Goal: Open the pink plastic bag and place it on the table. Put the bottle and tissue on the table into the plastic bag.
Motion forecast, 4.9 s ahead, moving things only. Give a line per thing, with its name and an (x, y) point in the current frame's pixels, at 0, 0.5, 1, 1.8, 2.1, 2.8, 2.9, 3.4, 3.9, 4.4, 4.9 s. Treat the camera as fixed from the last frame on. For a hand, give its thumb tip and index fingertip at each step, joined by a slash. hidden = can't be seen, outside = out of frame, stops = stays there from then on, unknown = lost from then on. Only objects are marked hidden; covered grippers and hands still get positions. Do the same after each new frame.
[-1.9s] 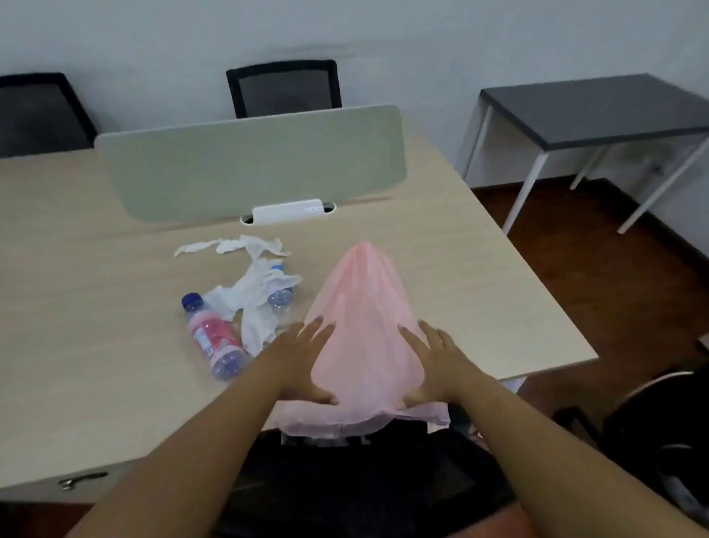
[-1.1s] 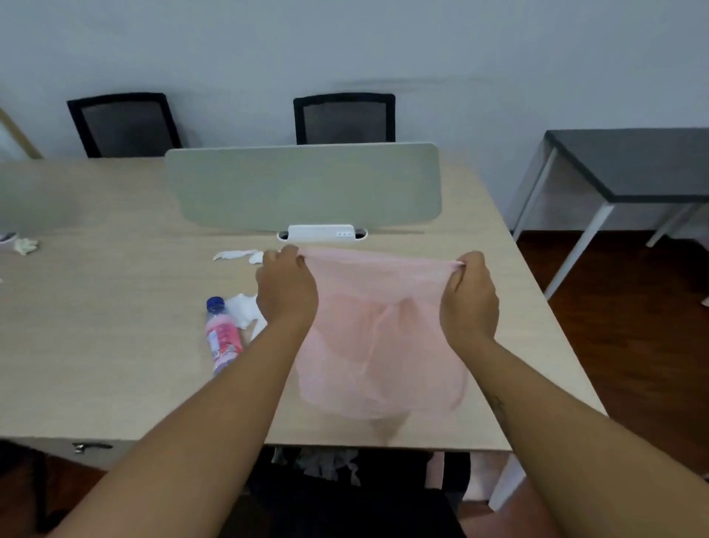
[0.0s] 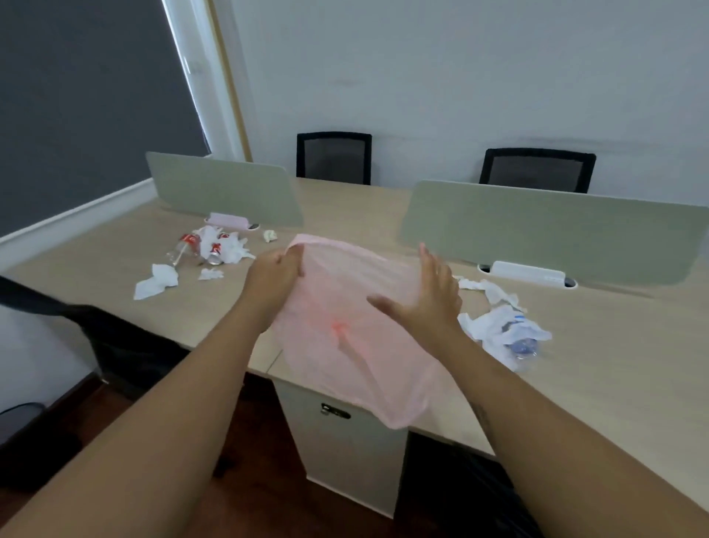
pink plastic bag: (354, 327) (320, 299) (319, 264) (352, 263) (357, 264) (376, 271) (379, 273) (381, 268) (372, 266) (386, 278) (382, 273)
plastic bottle with pink label: hidden hidden hidden (451, 336) (411, 320) (370, 306) stops
large crumpled white tissue: (501, 331) (501, 331) (501, 331) (501, 331) (501, 331) (501, 331) (486, 322) (433, 303) (384, 280) stops
clear bottle with blue label: (522, 342) (522, 342) (522, 342) (522, 342) (522, 342) (522, 342) (522, 342) (522, 342) (522, 342) (546, 339) (426, 300)
left hand: (297, 248)/(300, 274) (237, 242)/(249, 243) (253, 221)/(259, 222) (344, 236)/(342, 245) (354, 232)/(351, 243) (380, 247)/(379, 255) (385, 251)/(383, 260) (381, 241)/(382, 248) (373, 232)/(371, 234) (402, 254)/(400, 259) (392, 238)/(388, 239)
right hand: (369, 293)/(419, 250) (364, 275)/(377, 255) (385, 239)/(379, 235) (434, 363)/(467, 342) (404, 331)/(428, 318) (445, 335)/(473, 323) (453, 345)/(486, 325) (432, 310)/(426, 315) (393, 300)/(399, 282) (493, 326)/(507, 300) (410, 287)/(413, 287)

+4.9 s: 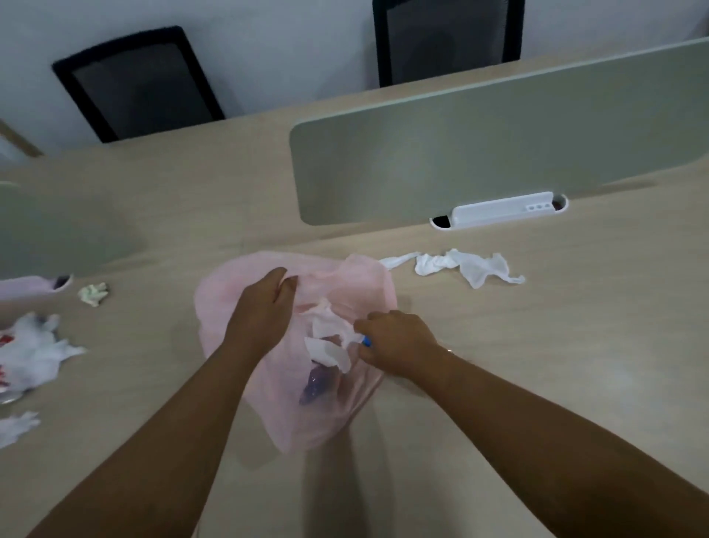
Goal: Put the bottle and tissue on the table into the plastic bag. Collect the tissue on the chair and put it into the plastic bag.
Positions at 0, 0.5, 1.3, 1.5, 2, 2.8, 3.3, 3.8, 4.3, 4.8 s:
pink plastic bag: (299, 349) (280, 350) (295, 337) (293, 339) (284, 340) (251, 372) (320, 321) (387, 393) (401, 376) (454, 387)
plastic bottle with pink label: (317, 380) (317, 380) (317, 380) (317, 380) (317, 380) (274, 363) (343, 342) hidden hidden hidden
clear bottle with blue label: (388, 346) (309, 337) (317, 335) (317, 335) (317, 335) (306, 354) (321, 320) hidden hidden hidden
long twisted white tissue: (454, 264) (454, 264) (439, 266) (411, 259) (364, 295) hidden hidden hidden hidden hidden
left hand: (288, 277)/(284, 270) (246, 284)/(245, 278) (263, 270)/(264, 273) (259, 271)/(262, 276) (247, 259)/(254, 265) (116, 334)/(125, 330) (188, 237)/(213, 234) (428, 420)/(416, 421) (438, 504)/(441, 480) (504, 512)/(514, 485)
right hand: (356, 343)/(359, 330) (327, 343)/(326, 306) (421, 267)/(430, 269) (375, 270)/(385, 264) (353, 292)/(357, 293) (337, 331)/(337, 305) (467, 282)/(458, 275) outside outside outside

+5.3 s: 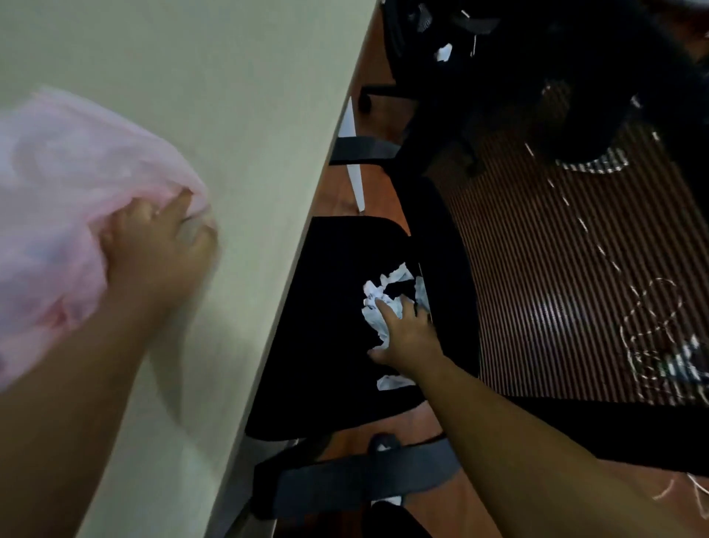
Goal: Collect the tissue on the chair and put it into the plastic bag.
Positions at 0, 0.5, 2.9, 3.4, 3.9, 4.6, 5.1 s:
pink plastic bag: (67, 200) (135, 146) hidden hidden (118, 154) outside outside
crumpled white tissue wad: (382, 307) (393, 313) hidden (380, 341) (384, 324) (259, 195) outside
left hand: (208, 226)/(185, 200) (193, 201)/(179, 176) unknown
right hand: (370, 352)/(380, 296) (376, 310)/(396, 260) unknown

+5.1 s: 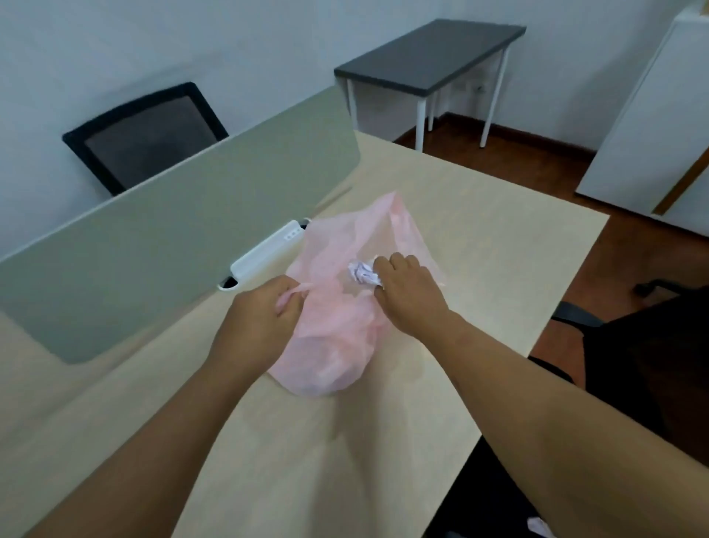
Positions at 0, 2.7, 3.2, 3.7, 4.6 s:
pink plastic bag: (343, 305) hidden hidden (432, 298) (380, 297)
white tissue scraps: (539, 527) (539, 527) (562, 523) (574, 487) (390, 293)
right hand: (386, 285)/(384, 274) (548, 477)/(585, 472) (561, 518)/(567, 517) (573, 499)/(569, 496) (399, 315)/(386, 297)

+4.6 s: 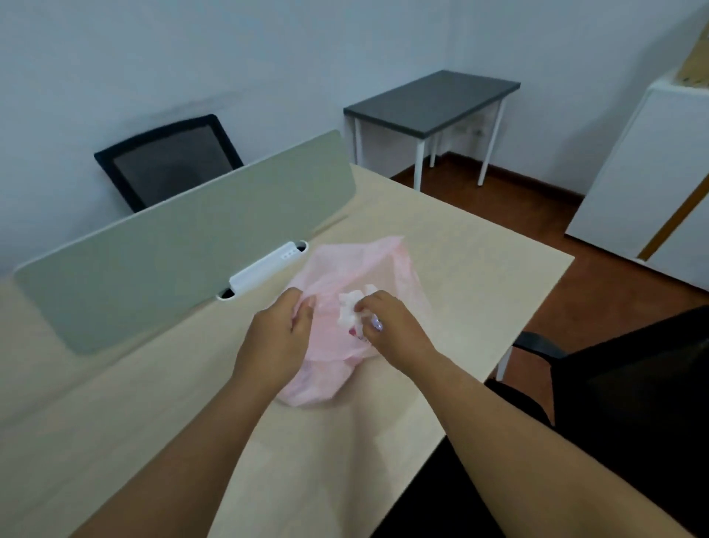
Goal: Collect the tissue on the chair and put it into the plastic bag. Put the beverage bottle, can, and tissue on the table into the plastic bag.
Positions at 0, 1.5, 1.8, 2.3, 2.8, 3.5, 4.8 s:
pink plastic bag: (343, 311) (387, 389) (374, 391) (347, 391) (275, 415) outside outside
plastic bottle with pink label: hidden hidden hidden (349, 414) (301, 429) hidden hidden
black mesh office chair: (565, 444) (565, 444) (543, 462) (504, 453) (482, 507) hidden hidden
left hand: (310, 299)/(299, 323) (413, 426)/(403, 428) (372, 426)/(361, 429) (299, 412)/(292, 411) (153, 431)/(134, 440) outside outside
right hand: (366, 329)/(356, 314) outside outside (436, 530)/outside (353, 361)/(342, 350) outside outside

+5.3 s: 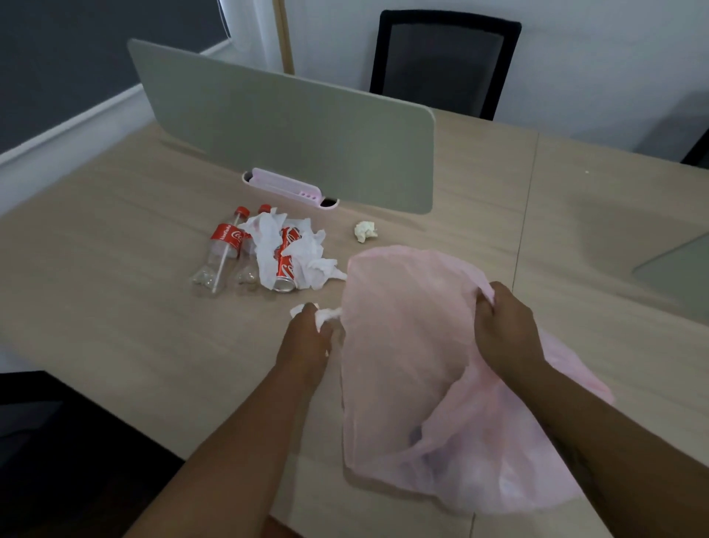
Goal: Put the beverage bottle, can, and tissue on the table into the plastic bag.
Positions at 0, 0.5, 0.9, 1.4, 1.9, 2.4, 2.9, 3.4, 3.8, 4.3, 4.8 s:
pink plastic bag: (449, 388) (463, 384) (450, 360) (432, 348) (446, 351) (443, 357) (447, 353) stops
flat white tissue: (317, 317) (447, 352) (406, 326) stops
ragged white tissue: (312, 261) (312, 261) (315, 253) (330, 277) (419, 301) (384, 310) (384, 310) (413, 302) (388, 307) stops
red drink can: (287, 260) (287, 260) (287, 260) (287, 260) (287, 260) (287, 260) (348, 248) (434, 339) stops
small cream tissue ball: (364, 231) (364, 231) (364, 231) (364, 231) (364, 231) (364, 231) (364, 231) (364, 231) (370, 230) (373, 220) (390, 324)
left hand: (326, 321)/(325, 318) (457, 345)/(438, 304) (335, 269)/(315, 233) (321, 267)/(324, 260) (417, 296)/(421, 293) (357, 270)/(340, 246) (356, 242)/(342, 235) (420, 307)/(415, 302) (365, 244)/(369, 221) (368, 223)/(364, 213) (324, 266)/(317, 248)
right hand: (481, 289)/(480, 310) (499, 277)/(489, 293) (482, 257)/(475, 273) (463, 257)/(456, 273) (488, 240)/(480, 254) (483, 261)/(478, 276) (490, 260)/(486, 275) (500, 257)/(491, 272) (517, 270)/(508, 285) (495, 260)/(489, 276) (485, 258)/(481, 274)

